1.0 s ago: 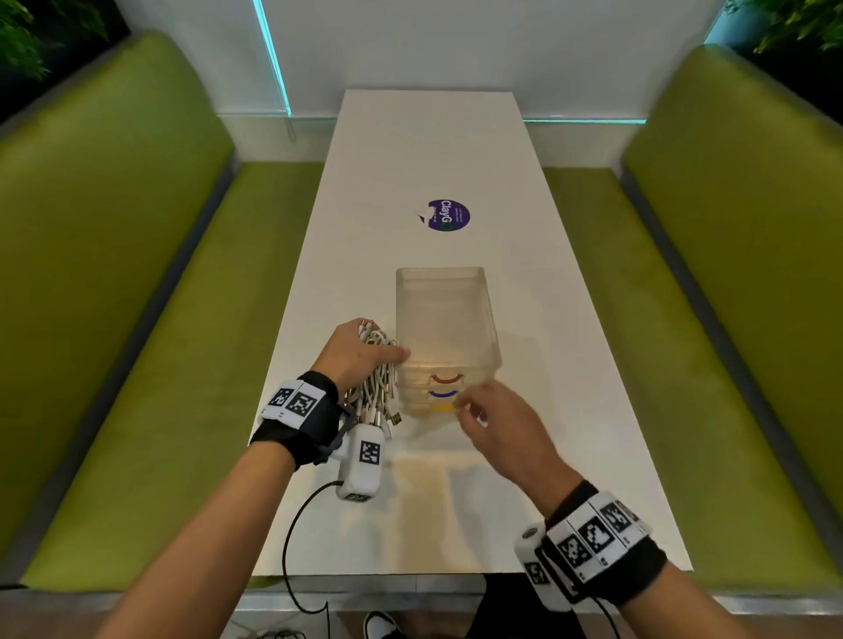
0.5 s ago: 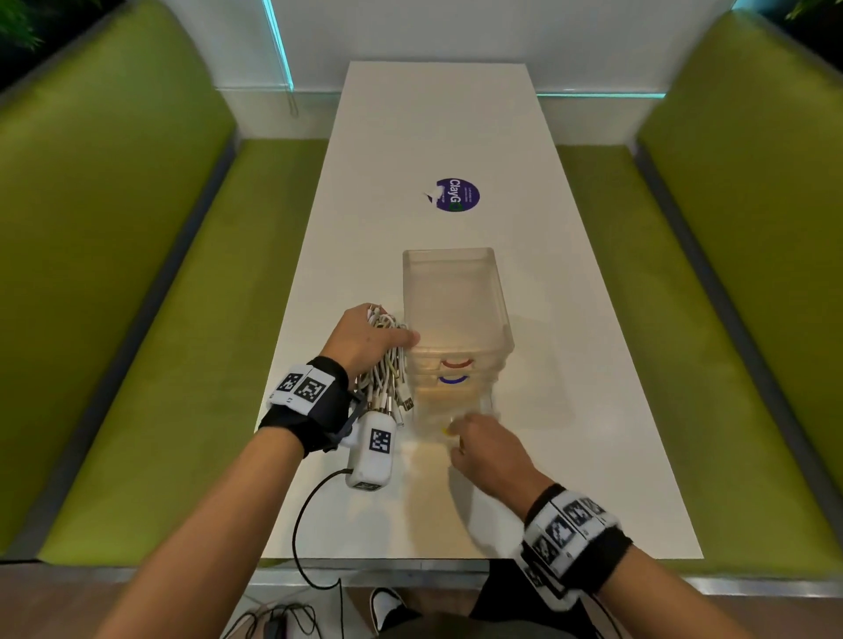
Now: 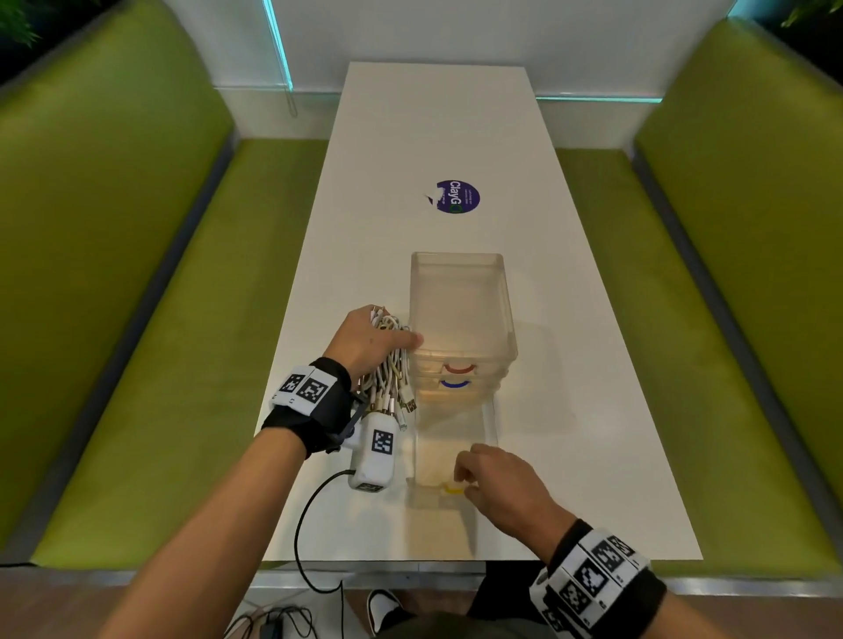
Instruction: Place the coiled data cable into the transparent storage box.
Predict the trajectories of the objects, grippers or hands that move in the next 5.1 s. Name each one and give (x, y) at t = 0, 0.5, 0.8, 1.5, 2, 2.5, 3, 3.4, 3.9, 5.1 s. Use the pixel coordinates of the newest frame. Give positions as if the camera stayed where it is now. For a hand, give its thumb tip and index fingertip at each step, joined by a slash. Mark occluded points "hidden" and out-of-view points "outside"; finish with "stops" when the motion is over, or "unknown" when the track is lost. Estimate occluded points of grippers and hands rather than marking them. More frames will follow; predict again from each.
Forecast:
bundle of coiled white data cables: (389, 364) (403, 392) (455, 434) (457, 411) (441, 406) (446, 422) (451, 421) (450, 423) (450, 415) (451, 402)
clear drawer with yellow handle: (452, 451) (445, 471) (445, 471) (445, 471) (445, 471) (445, 471) (450, 450) (445, 448) (446, 438) (447, 417)
left hand: (423, 337)/(403, 331) (423, 358)/(403, 349) (436, 410)/(436, 363) (421, 359)/(454, 319) (430, 365)/(452, 318) stops
right hand: (469, 479)/(456, 470) (382, 442)/(380, 365) (422, 474)/(412, 440) (473, 438)/(480, 435) (428, 419)/(477, 390) (414, 499)/(435, 419) (428, 497)/(424, 444) (433, 487)/(410, 450) (447, 479)/(423, 452) (440, 454)/(413, 425)

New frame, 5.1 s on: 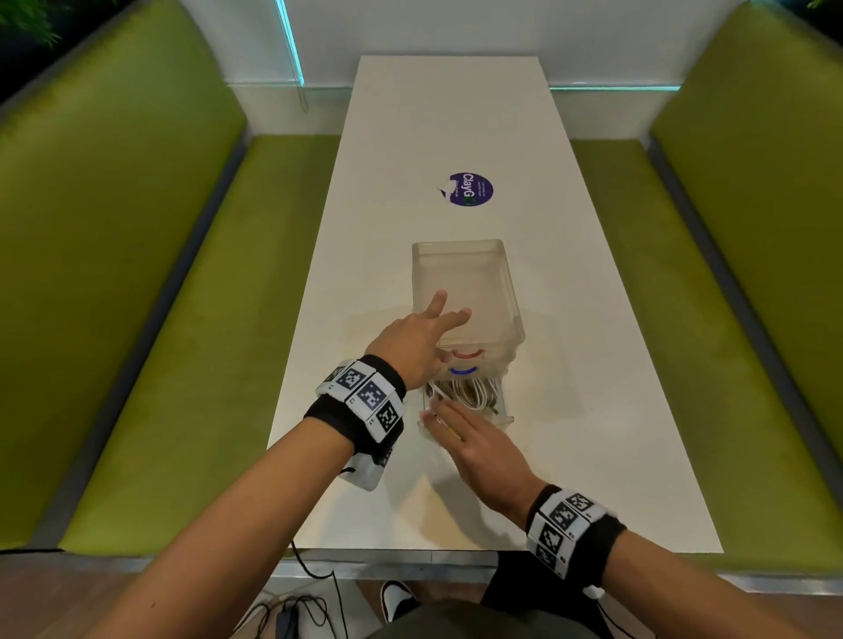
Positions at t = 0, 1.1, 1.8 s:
clear drawer with yellow handle: (468, 406) (462, 397) (461, 388)
right hand: (456, 445)/(429, 416) (476, 424)/(457, 423) (464, 408)/(464, 400)

